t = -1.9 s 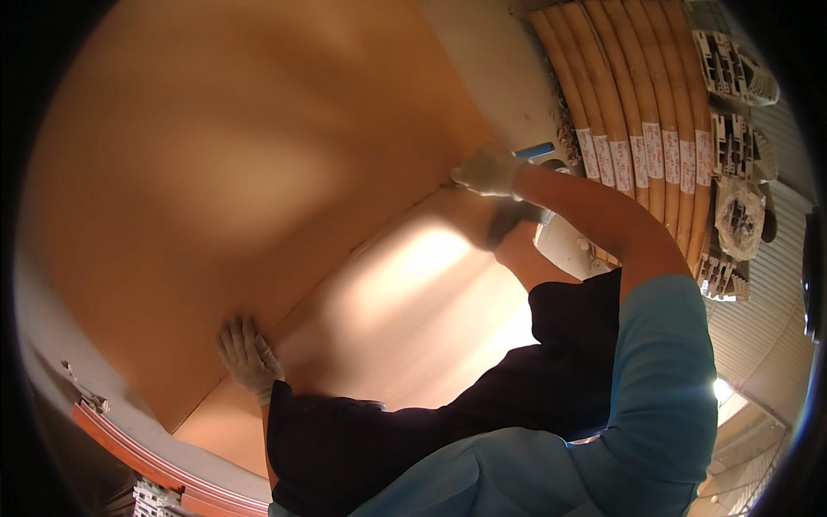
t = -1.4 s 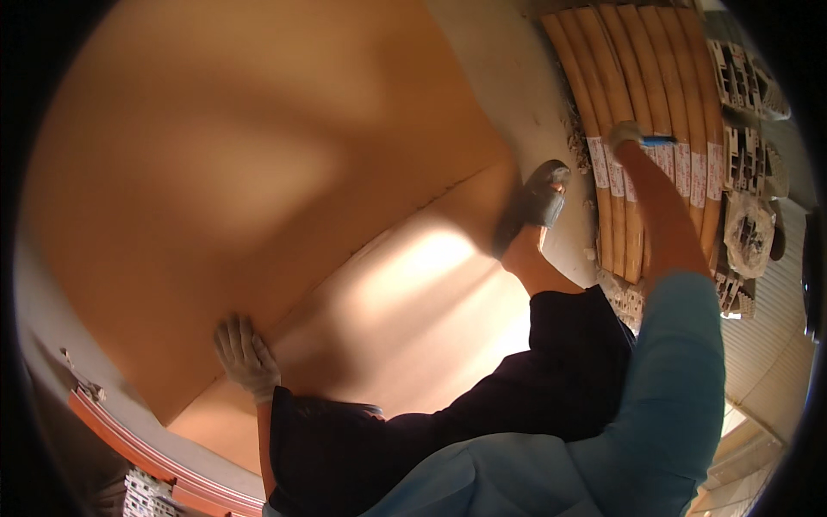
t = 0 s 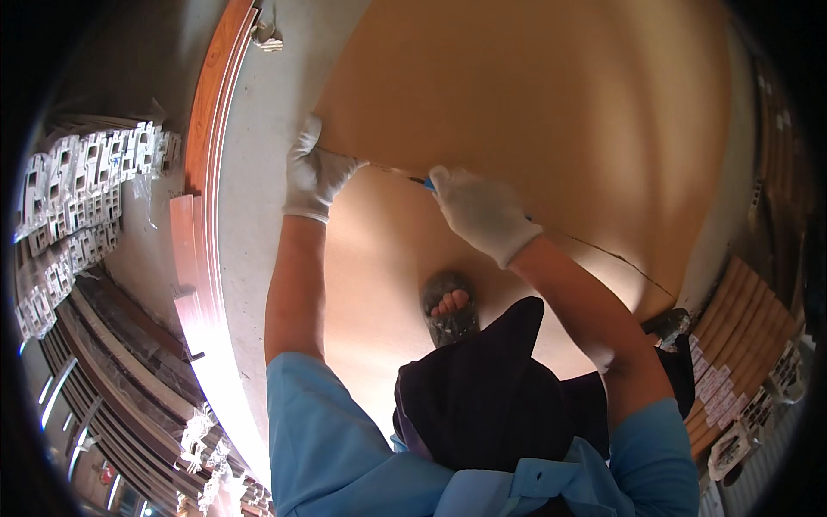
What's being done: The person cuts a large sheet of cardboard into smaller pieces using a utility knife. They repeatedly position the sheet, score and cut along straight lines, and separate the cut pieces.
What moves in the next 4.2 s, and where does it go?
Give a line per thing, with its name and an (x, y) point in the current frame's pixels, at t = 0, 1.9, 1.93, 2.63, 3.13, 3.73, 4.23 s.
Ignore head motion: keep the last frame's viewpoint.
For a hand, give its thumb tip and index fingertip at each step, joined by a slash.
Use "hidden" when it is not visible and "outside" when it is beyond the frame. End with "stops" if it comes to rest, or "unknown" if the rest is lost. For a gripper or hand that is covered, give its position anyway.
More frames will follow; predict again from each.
blue utility knife: (429, 184) (689, 321) (684, 319) (692, 328) (654, 291) (687, 289) (683, 284)
large brown cardboard sheet: (543, 97) (621, 148) (623, 150) (660, 149) (597, 117) (626, 121) (621, 124)
left hand: (311, 115)/(341, 96) (583, 192)/(596, 185) (586, 192)/(598, 187) (604, 169)/(616, 171) (521, 193)/(512, 182) (488, 172)/(495, 165) (499, 164)/(503, 156)
right hand: (445, 192)/(452, 188) (674, 308)/(676, 304) (669, 306)/(670, 302) (690, 334)/(695, 327) (650, 291)/(655, 286) (679, 284)/(676, 291) (675, 281)/(673, 285)

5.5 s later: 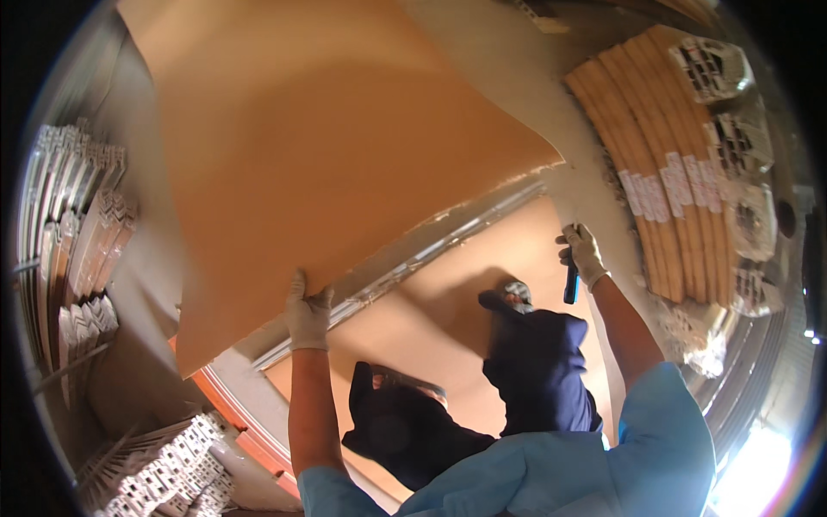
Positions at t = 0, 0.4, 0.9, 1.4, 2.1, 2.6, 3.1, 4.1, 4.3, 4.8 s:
blue utility knife: (572, 265) (662, 357) (691, 477) outside outside outside outside outside outside (614, 514)
large brown cardboard sheet: (323, 142) (235, 41) hidden hidden outside outside outside outside outside outside
left hand: (296, 274)/(300, 263) (205, 351)/(222, 332) outside outside outside outside outside outside outside outside
right hand: (566, 224)/(563, 227) (643, 328)/(640, 333) (692, 467)/(687, 464) outside outside outside outside outside outside (620, 511)/(619, 508)

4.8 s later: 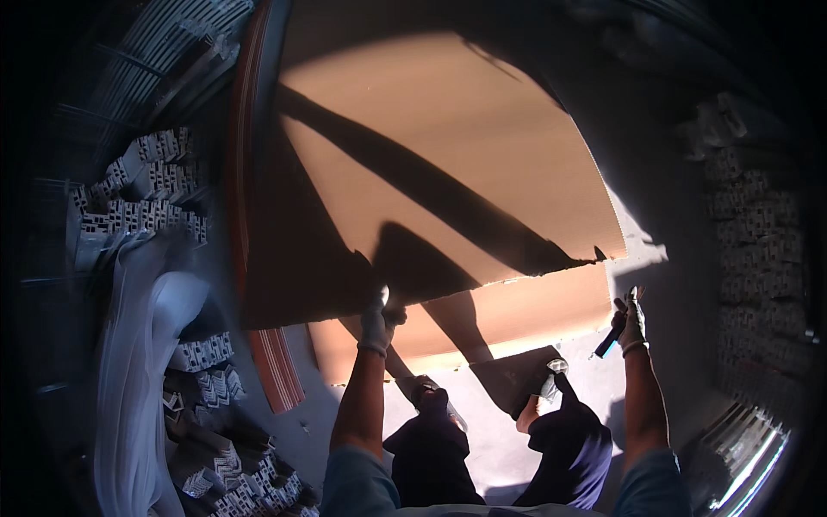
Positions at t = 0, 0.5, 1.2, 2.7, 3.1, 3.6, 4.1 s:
blue utility knife: (616, 324) (590, 304) (599, 322) (607, 330) (607, 332) (611, 336) (613, 336)
large brown cardboard sheet: (420, 142) (436, 228) (449, 228) (453, 239) (458, 250) (429, 265) (427, 265)
left hand: (381, 287)/(394, 292) (413, 315)/(422, 314) (382, 342)/(385, 338) (380, 358)/(384, 359) (390, 370)/(377, 362) (384, 361)/(387, 366) (384, 361)/(387, 365)
right hand: (632, 291)/(627, 299) (592, 276)/(593, 283) (597, 298)/(598, 298) (600, 306)/(603, 309) (599, 310)/(603, 307) (606, 308)/(609, 315) (610, 309)/(612, 316)

